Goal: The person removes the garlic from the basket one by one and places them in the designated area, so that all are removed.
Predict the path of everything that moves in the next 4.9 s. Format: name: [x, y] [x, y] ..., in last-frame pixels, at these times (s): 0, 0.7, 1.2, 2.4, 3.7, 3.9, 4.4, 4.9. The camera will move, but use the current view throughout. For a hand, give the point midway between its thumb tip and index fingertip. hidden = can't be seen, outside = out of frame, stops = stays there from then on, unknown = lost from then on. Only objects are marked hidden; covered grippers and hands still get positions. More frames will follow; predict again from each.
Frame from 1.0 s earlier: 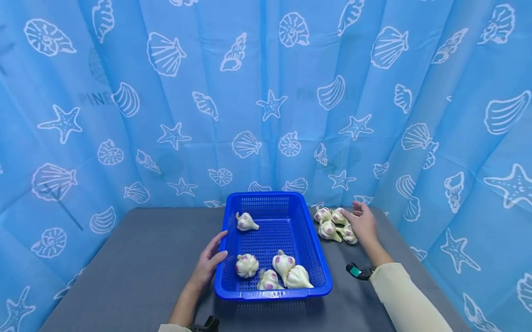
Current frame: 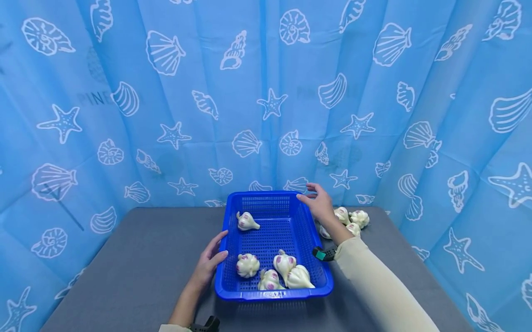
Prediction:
right hand: [308, 190] [280, 194] [266, 203] [246, 227] [249, 232] [249, 232] [248, 230] [254, 231]

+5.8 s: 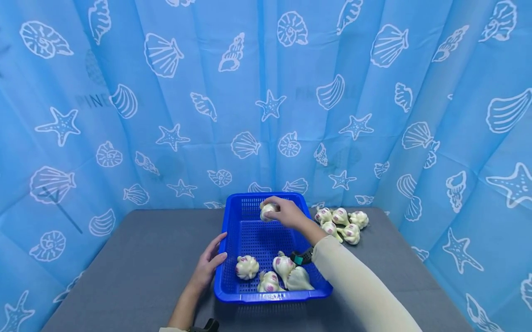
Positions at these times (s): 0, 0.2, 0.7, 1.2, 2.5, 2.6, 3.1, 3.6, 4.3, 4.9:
white garlic bulb with purple marks: [269, 212] [274, 208] [289, 201] [310, 198] [362, 217] [366, 219] [374, 229] [372, 236] stops
right hand: [268, 209] [274, 204] [291, 197] [312, 194] [364, 211] [368, 213] [377, 224] [378, 229] [380, 228] [378, 218]

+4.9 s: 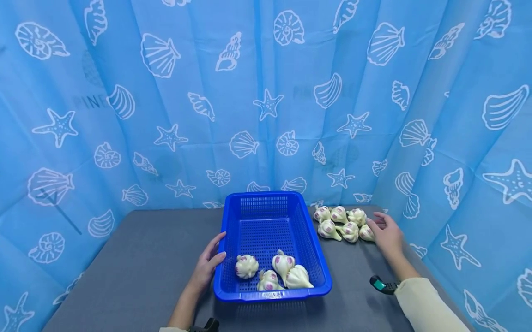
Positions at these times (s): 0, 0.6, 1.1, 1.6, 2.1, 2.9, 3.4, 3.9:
right hand: [376, 216] [351, 212] [327, 207] [301, 209] [281, 220] [271, 254] [281, 266] [282, 261]

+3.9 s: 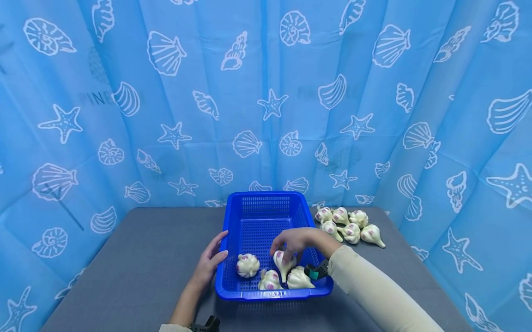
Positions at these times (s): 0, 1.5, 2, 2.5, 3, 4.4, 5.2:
white garlic bulb with purple marks: [284, 262] [301, 226] [318, 220] [330, 220] [335, 232] [338, 250] [339, 252]
right hand: [284, 260] [304, 224] [321, 217] [336, 218] [342, 229] [346, 241] [346, 229]

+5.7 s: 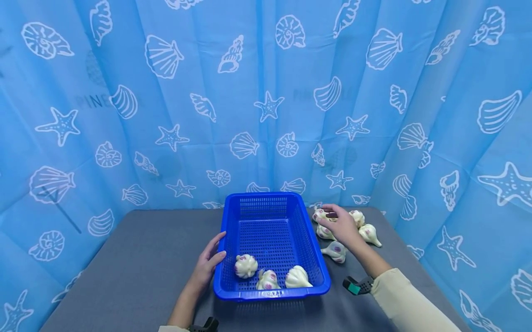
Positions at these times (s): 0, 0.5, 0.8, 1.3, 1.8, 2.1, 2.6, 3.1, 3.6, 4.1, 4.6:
lobed white garlic bulb: [246, 266] [246, 266] [246, 266] [246, 266] [246, 266] [246, 266] [242, 269] [246, 271] [251, 259] [260, 245] [272, 231]
right hand: [324, 213] [302, 211] [290, 213] [271, 225] [257, 239] [250, 250] [242, 264] [246, 269] [251, 257] [260, 243] [275, 229]

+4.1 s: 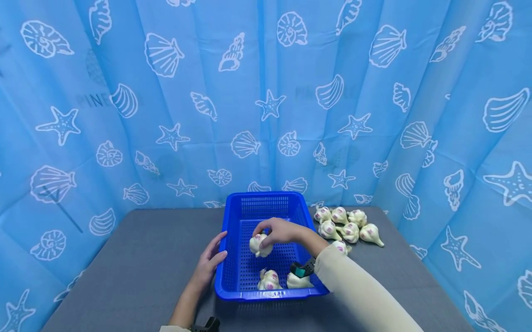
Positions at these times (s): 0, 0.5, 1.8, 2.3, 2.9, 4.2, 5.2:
lobed white garlic bulb: [261, 245] [274, 231] [257, 232] [257, 232] [257, 232] [262, 238] [284, 216]
right hand: [262, 243] [276, 229] [300, 211] [279, 212] [265, 220] [263, 237] [285, 213]

